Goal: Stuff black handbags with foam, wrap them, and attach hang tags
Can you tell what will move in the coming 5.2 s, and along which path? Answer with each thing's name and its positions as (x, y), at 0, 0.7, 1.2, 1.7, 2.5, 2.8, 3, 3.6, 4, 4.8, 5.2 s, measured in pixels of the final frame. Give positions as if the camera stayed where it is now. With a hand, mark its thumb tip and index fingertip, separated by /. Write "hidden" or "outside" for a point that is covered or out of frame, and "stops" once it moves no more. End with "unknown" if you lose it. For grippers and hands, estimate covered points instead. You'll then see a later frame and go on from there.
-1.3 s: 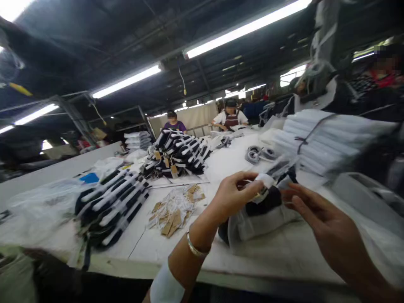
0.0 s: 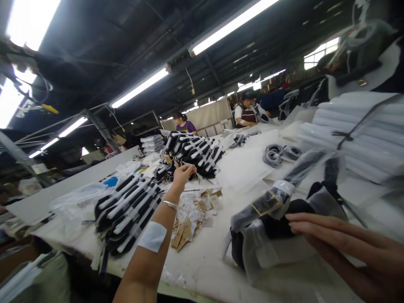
paper hang tag with string: hidden (251, 209) (294, 227) (314, 236) (319, 238) (289, 252) (279, 262) (302, 288) (299, 274) outside (283, 261)
left hand: (194, 165)/(194, 165) (238, 141)/(233, 137) (258, 156)/(252, 149) (266, 175)/(264, 160) (257, 176)/(249, 182) (274, 183)/(265, 181) (295, 188)/(290, 186) (324, 197)/(323, 193) (309, 194)/(312, 191) (258, 199)/(256, 191) (250, 212)/(251, 209)

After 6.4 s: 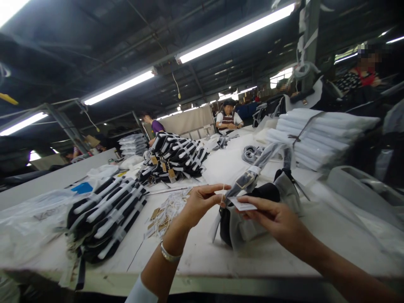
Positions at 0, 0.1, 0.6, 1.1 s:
paper hang tag with string: (243, 205) (241, 199) (233, 196) (226, 207)
left hand: (227, 196)/(229, 187) (230, 200)/(230, 189) (233, 199)/(235, 187) (224, 206)/(228, 192)
right hand: (247, 211)/(237, 200) (242, 200)/(234, 196) (237, 196)/(240, 206) (241, 192)/(243, 201)

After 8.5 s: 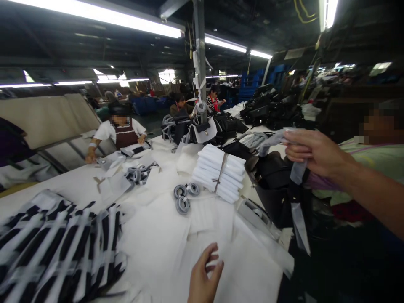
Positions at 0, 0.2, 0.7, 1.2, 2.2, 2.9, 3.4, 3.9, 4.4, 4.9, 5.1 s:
black handbag with gold clasp: (279, 189) (265, 260) outside (248, 298) outside outside (232, 300) outside outside outside outside
thin white foam sheet: hidden hidden hidden hidden hidden hidden (161, 241) outside outside outside outside
left hand: (223, 262)/(216, 246) (219, 273)/(199, 237) outside/(188, 298) outside outside outside outside/(242, 299) outside outside outside outside
right hand: (281, 137)/(291, 145) (278, 173)/(289, 185) (209, 228)/(210, 225) (270, 289)/(254, 252) outside (191, 253)/(184, 253) (163, 255)/(166, 252) outside outside outside outside

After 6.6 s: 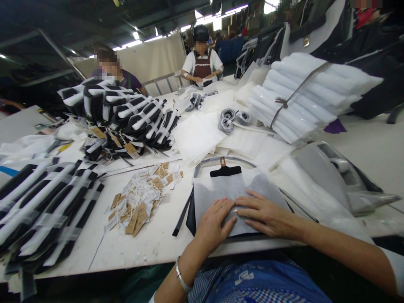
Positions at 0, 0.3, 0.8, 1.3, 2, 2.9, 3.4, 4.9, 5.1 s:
black handbag with gold clasp: (235, 206) (235, 206) (235, 206) (234, 207) (237, 208) (233, 206) (233, 206) (233, 206) (231, 198)
thin white foam sheet: (234, 202) (233, 201) (218, 192) (220, 190) (217, 193) (234, 199) (233, 201) (232, 199) (229, 192)
left hand: (234, 220)/(236, 203) (246, 239)/(237, 202) (219, 202)/(229, 203) (221, 205)/(227, 194) (222, 208)/(229, 195) (242, 232)/(246, 214) (238, 244)/(246, 222) (219, 218)/(225, 208) (216, 200)/(219, 192)
right hand: (248, 223)/(234, 215) (250, 212)/(240, 202) (249, 226)/(235, 221) (229, 208)/(236, 213) (226, 204)/(239, 220) (249, 222)/(235, 220) (247, 218)/(234, 214) (251, 218)/(240, 199) (251, 198)/(240, 183)

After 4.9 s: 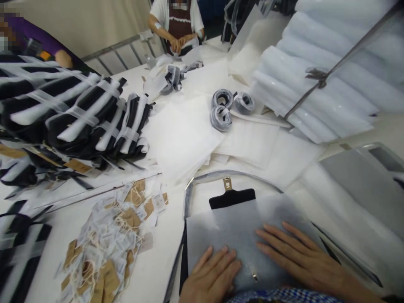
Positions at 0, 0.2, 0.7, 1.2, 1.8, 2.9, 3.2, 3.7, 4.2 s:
black handbag with gold clasp: (246, 248) (244, 242) (243, 241) (242, 242) (245, 244) (244, 262) (247, 261) (250, 268) (247, 257)
thin white foam sheet: (245, 242) (240, 235) (246, 248) (245, 246) (246, 246) (261, 285) (265, 294) outside outside
left hand: (231, 286)/(237, 264) (222, 255)/(226, 237) (229, 253)/(225, 240) (225, 230)/(225, 219) (241, 264)/(235, 237) outside/(247, 256) outside/(243, 259) outside outside
right hand: (276, 274)/(259, 248) (276, 245)/(258, 224) (276, 232)/(264, 229) unknown

